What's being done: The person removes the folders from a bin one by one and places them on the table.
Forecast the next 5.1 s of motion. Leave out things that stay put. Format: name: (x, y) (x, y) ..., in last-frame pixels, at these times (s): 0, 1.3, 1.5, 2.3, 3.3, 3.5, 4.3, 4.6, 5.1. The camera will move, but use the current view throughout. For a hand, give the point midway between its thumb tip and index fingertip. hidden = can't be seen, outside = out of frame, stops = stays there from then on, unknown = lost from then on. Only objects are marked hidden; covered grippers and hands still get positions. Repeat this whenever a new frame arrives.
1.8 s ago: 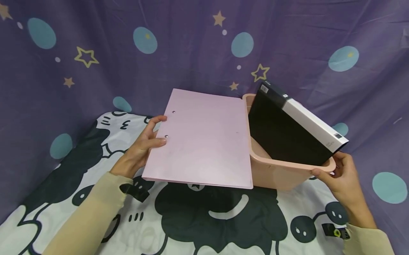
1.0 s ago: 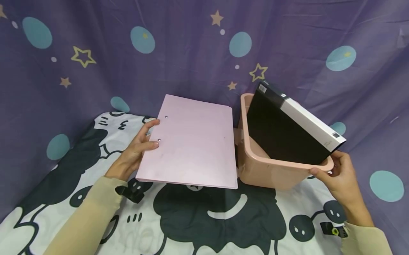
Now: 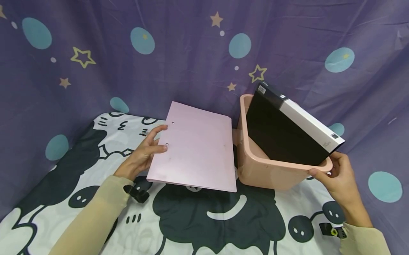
pink folder: (196, 147) (199, 153) (199, 154) (197, 157) stops
left hand: (163, 137) (170, 142) (170, 142) (169, 148) (166, 150) stops

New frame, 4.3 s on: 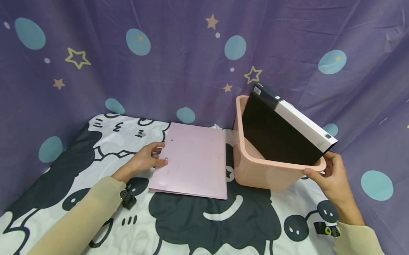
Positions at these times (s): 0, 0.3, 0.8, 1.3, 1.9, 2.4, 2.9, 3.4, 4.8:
left hand: (162, 153) (161, 153) (161, 152) (165, 152) (177, 155) (190, 155) (198, 156) (206, 153) (230, 139)

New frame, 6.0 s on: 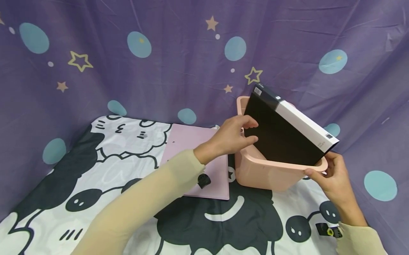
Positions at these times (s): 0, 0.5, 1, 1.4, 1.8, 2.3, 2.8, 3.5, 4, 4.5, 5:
left hand: (252, 133) (263, 131) (270, 127) (277, 124) (283, 121) (287, 119) (297, 119) (305, 115) (301, 125) (296, 121) (287, 115)

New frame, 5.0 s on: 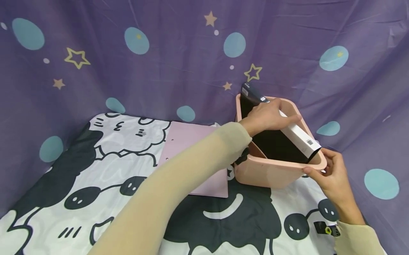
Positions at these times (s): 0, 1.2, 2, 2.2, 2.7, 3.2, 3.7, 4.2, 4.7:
black folder with white spine label: (273, 132) (267, 132) (264, 131) (262, 130) (261, 129) (259, 129) stops
left hand: (286, 113) (274, 114) (264, 110) (258, 112) (254, 113) (247, 109) (240, 113) (241, 111) (232, 110)

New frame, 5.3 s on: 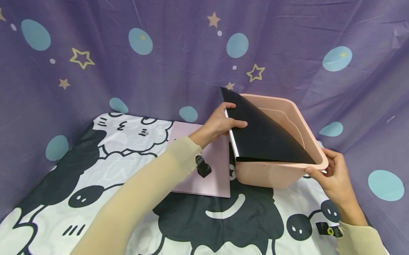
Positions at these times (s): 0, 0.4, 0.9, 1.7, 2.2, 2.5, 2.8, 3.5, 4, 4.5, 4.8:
black folder with white spine label: (259, 130) (259, 130) (252, 129) (239, 129) (230, 130) (224, 130) (218, 130) (203, 130) (190, 134) (177, 136) (170, 139)
left hand: (236, 115) (234, 113) (226, 116) (211, 117) (200, 118) (194, 120) (187, 121) (172, 121) (159, 123) (146, 125) (141, 127)

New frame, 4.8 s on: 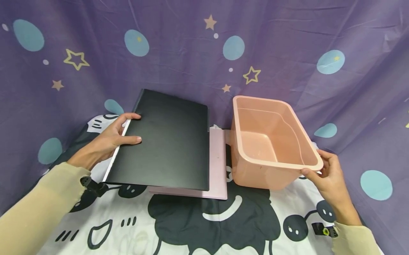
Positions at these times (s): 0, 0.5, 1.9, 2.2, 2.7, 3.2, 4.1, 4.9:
black folder with white spine label: (166, 141) (158, 146) (133, 149) (128, 149) (121, 148) (118, 146) (119, 149) (117, 153)
left hand: (138, 129) (130, 134) (106, 133) (102, 132) (95, 130) (93, 129) (94, 134) (92, 139)

